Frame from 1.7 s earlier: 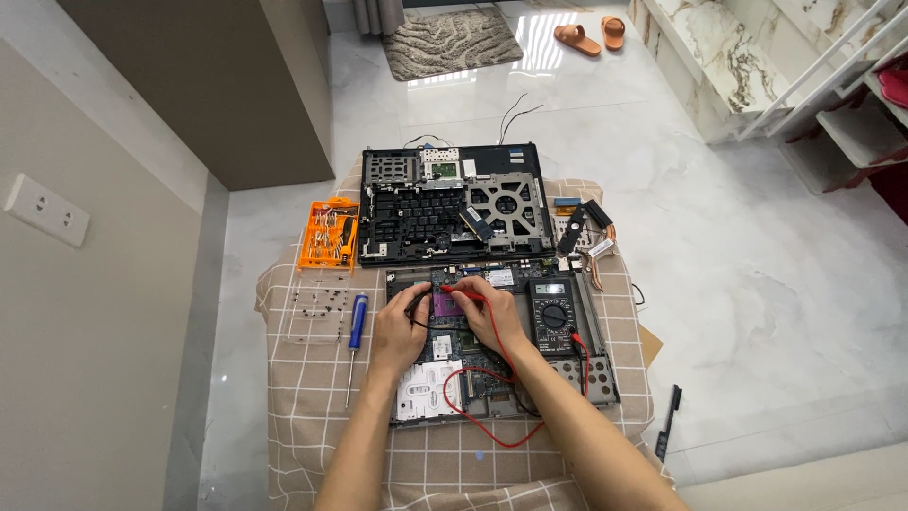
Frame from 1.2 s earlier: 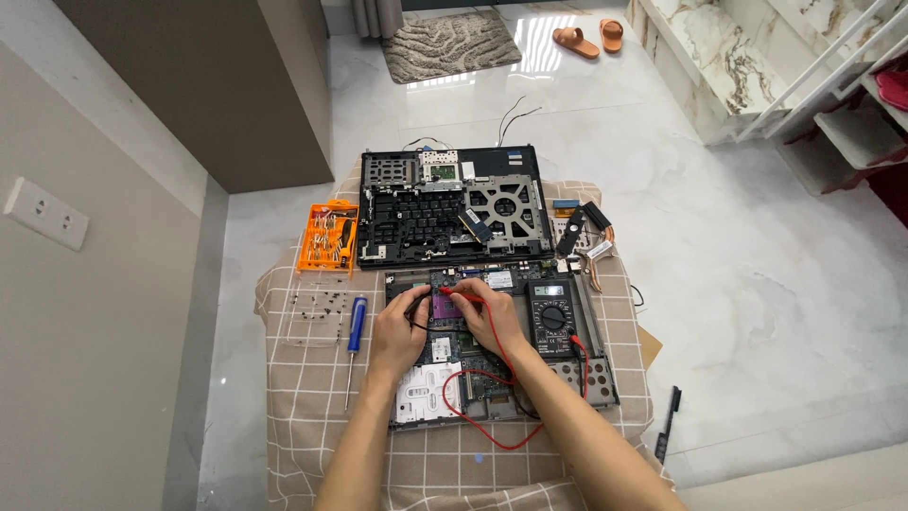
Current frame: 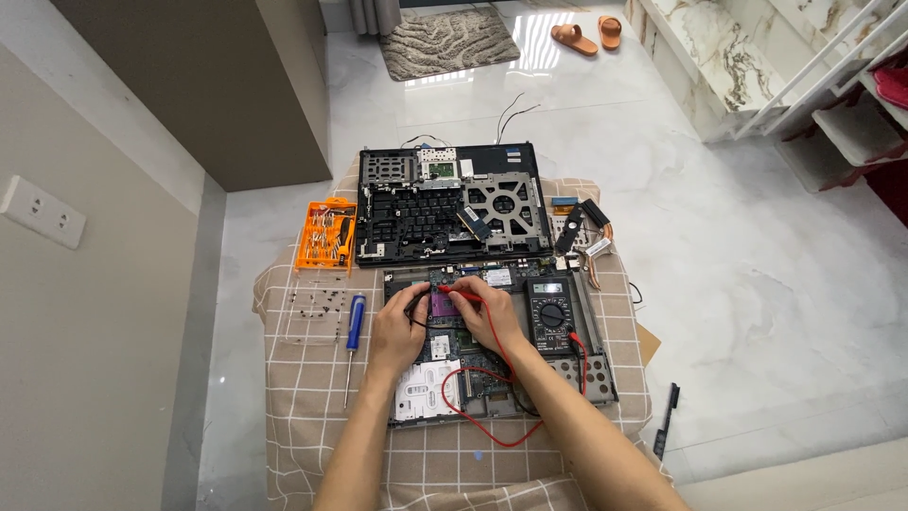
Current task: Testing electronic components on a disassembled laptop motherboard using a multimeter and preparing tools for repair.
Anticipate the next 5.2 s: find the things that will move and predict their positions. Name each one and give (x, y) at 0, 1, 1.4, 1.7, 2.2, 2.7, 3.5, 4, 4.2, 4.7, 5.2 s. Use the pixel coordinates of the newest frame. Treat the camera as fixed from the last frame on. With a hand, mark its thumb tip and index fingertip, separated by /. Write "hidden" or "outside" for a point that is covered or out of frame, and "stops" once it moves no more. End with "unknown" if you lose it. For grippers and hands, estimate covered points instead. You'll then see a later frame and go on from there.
red test probe with lead: (458, 292) (459, 293) (457, 294) (459, 294) (459, 294) (460, 294) (460, 293) (460, 294) (460, 295) (467, 300) (435, 325)
black test probe with lead: (413, 304) (414, 303) (414, 304) (414, 303) (418, 305) (419, 305) (420, 305) (419, 305) (419, 306) (403, 327) (437, 362)
left hand: (422, 299)/(429, 285) (423, 299)/(430, 286) (424, 299)/(429, 287) (424, 299)/(431, 287) (430, 301)/(437, 284) (434, 303)/(438, 288) (435, 304)/(437, 290) (435, 303)/(438, 290) (432, 302)/(436, 288) (419, 316)/(425, 305) (441, 346)/(450, 331)
right hand: (452, 293)/(449, 291) (450, 299)/(449, 292) (450, 299)/(448, 291) (451, 299)/(448, 290) (452, 297)/(450, 290) (451, 296)/(454, 293) (452, 292)/(458, 300) (450, 293)/(457, 299) (450, 294)/(455, 298) (454, 299)/(447, 295) (469, 358)/(438, 349)

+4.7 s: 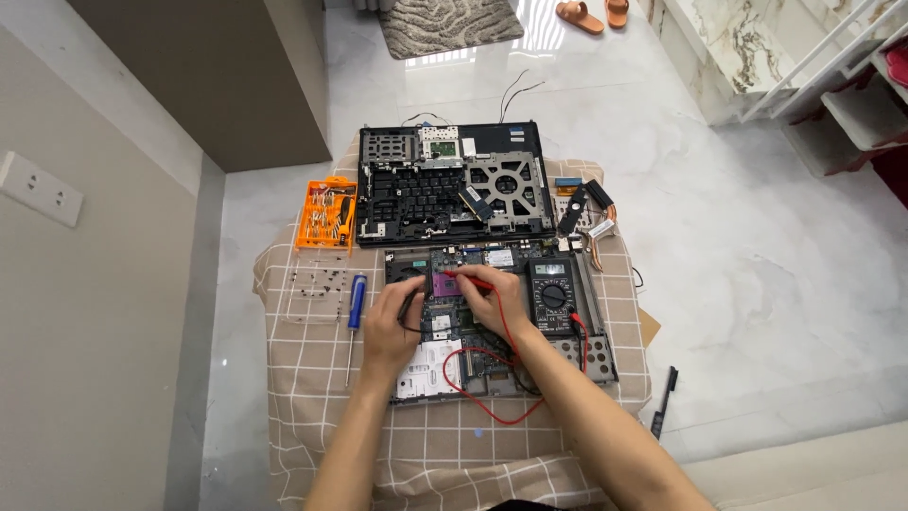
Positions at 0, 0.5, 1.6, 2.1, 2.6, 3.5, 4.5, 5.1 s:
black digital multimeter: (553, 297) (553, 297) (589, 295) (555, 277) (687, 225) (447, 290) (519, 287) (677, 241)
red test probe with lead: (471, 280) (439, 303) (455, 195) (511, 219) (512, 315) (466, 342) (606, 342) (670, 252)
black test probe with lead: (406, 305) (440, 340) (452, 210) (479, 270) (504, 326) (476, 367) hidden (699, 210)
left hand: (422, 295)/(428, 284) (444, 325)/(454, 310) (481, 222)/(468, 192) (501, 245)/(505, 237) (494, 338)/(507, 309) (424, 307)/(478, 277) (583, 333)/(608, 319) (612, 298)/(655, 272)
right hand: (457, 278)/(451, 274) (473, 336)/(441, 326) (588, 308)/(551, 282) (590, 268)/(518, 241) (725, 243)/(636, 181) (460, 292)/(467, 255) (656, 270)/(542, 321) (669, 298)/(665, 254)

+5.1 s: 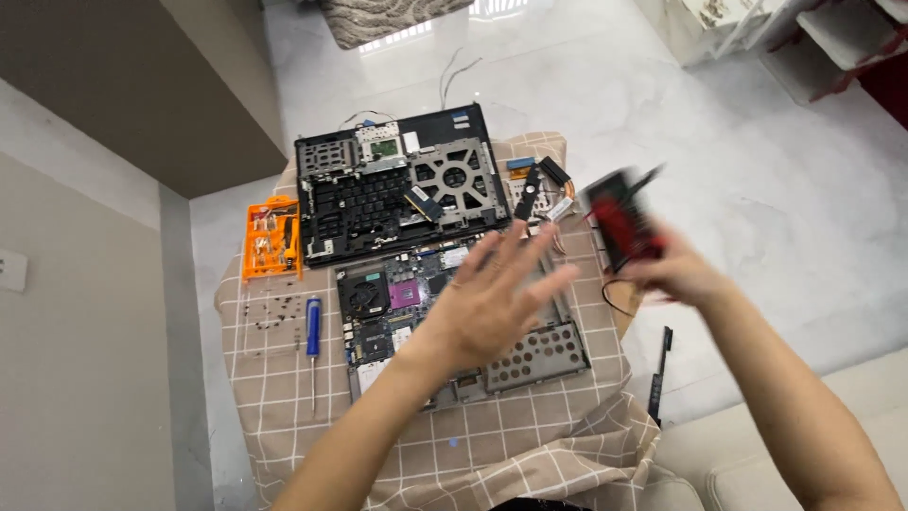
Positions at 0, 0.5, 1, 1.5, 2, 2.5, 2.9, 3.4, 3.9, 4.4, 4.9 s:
black digital multimeter: (620, 220) (673, 395) (643, 384) (648, 350) stops
red test probe with lead: (619, 230) (673, 384) (651, 377) hidden hidden hidden hidden hidden hidden hidden hidden
small cardboard box: (624, 301) (624, 301) (624, 301) (627, 276) (662, 281) (653, 302) stops
blue soldering iron: hidden hidden hidden hidden hidden (596, 248) (593, 244) (700, 173) (830, 147) (858, 86) (687, 192)
left hand: (544, 302)/(577, 273) (523, 308)/(529, 261) (488, 315)/(493, 273) (492, 307)/(496, 268) (486, 310)/(493, 283) (496, 330)/(511, 300) (480, 350)/(491, 326) (611, 272)/(628, 242) (817, 108)/(853, 135) outside (676, 180)/(688, 211)
right hand: (623, 280)/(616, 232) (665, 387)/(666, 391) (649, 407)/(653, 419) (611, 276)/(646, 281) (659, 299)/(688, 290) (573, 286)/(567, 289) (607, 273)/(607, 278) (711, 205)/(699, 194) (794, 249)/(760, 253) (729, 281)/(738, 269) (794, 208)/(736, 218)

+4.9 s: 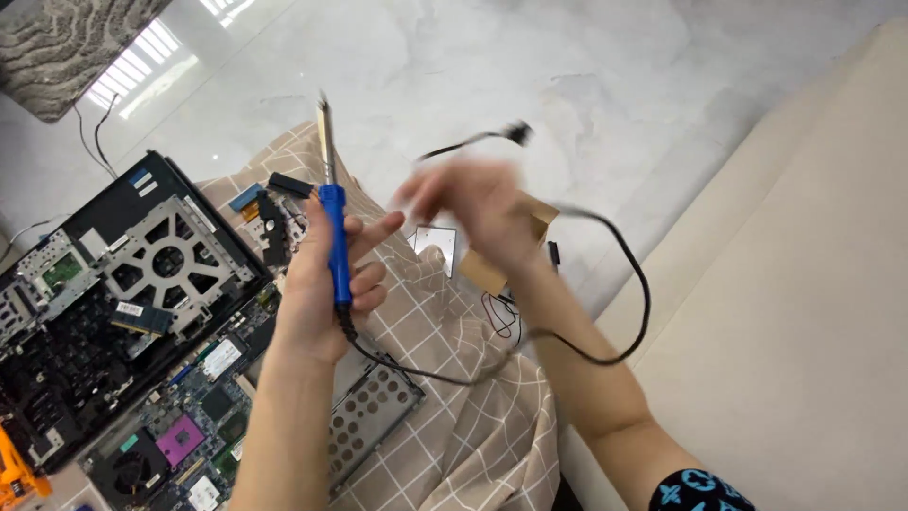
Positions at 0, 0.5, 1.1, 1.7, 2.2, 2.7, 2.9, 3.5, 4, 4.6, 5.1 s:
small cardboard box: (508, 247) (508, 247) (502, 233) (503, 137) (253, 436) (223, 471) stops
blue soldering iron: (332, 206) (179, 196) outside outside hidden outside outside outside outside outside outside
white tissue: (514, 246) (514, 246) (514, 246) (514, 246) (514, 246) (514, 246) (348, 350) (297, 335) (317, 304) (258, 264) (272, 286)
left hand: (299, 205)/(350, 228) (11, 402)/(38, 390) outside outside unknown
right hand: (472, 155)/(425, 196) (482, 285)/(484, 272) (509, 249)/(524, 264) (546, 147)/(546, 156) (216, 349)/(215, 352) (195, 441)/(190, 445) (201, 439)/(223, 432) outside outside (52, 473)/(42, 488) (92, 460)/(86, 476)

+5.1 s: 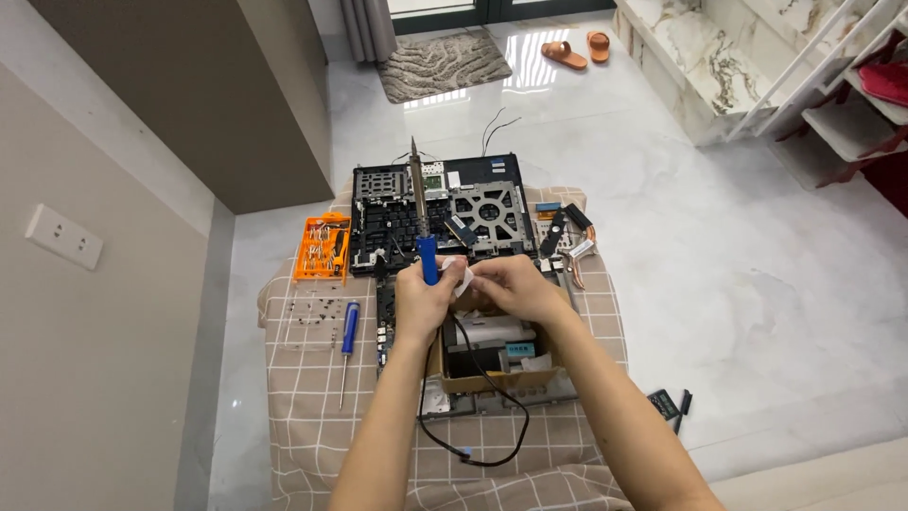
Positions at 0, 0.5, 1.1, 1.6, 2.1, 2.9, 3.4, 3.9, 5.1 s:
blue soldering iron: (426, 244) (389, 271) (396, 275) (414, 276) (417, 268) (442, 279) (445, 283) (442, 277) (434, 283)
white tissue: (460, 275) (449, 307) (453, 309) (457, 310) (461, 288) (476, 302) (474, 309) (474, 310) hidden
left hand: (463, 259)/(456, 266) (434, 284)/(419, 293) (437, 292)/(429, 292) (442, 293)/(446, 287) (462, 285)/(462, 275) (483, 303)/(474, 289) (488, 311)/(472, 307) (483, 307)/(472, 302) (473, 300)/(465, 309)
right hand: (475, 279)/(466, 284) (495, 280)/(513, 239) (484, 288)/(486, 273) (484, 288)/(487, 268) (460, 305)/(462, 290) (462, 326)/(482, 298) (474, 330)/(476, 307) (472, 323)/(474, 306) (469, 315)/(467, 311)

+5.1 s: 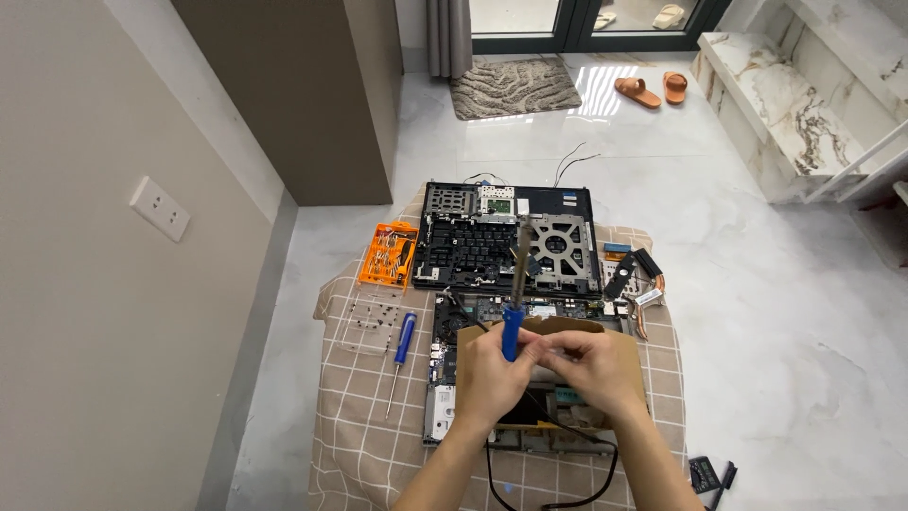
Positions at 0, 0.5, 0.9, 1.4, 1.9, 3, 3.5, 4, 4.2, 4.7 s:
blue soldering iron: (512, 315) (477, 303) (473, 271) (447, 273) (471, 304) (433, 406) (422, 402) (410, 398) (406, 397) hidden
white tissue: hidden (526, 341) (551, 401) (554, 472) (629, 380) (751, 368) (848, 428) (741, 390) (721, 382) (823, 368)
left hand: (553, 340)/(539, 345) (508, 309)/(510, 335) (479, 287)/(499, 298) (438, 277)/(470, 277) (459, 297)/(472, 315) (464, 328)/(470, 319) (459, 422)/(475, 427) (538, 354)/(498, 268) (592, 353)/(597, 321) (592, 355)/(592, 281)
right hand: (537, 351)/(535, 346) (542, 346)/(531, 339) (552, 390)/(540, 401) (567, 462)/(556, 472) (641, 381)/(622, 385) (682, 383)/(748, 380) (722, 391)/(818, 415) (654, 363)/(733, 385) (634, 365)/(713, 379) (716, 338)/(799, 360)

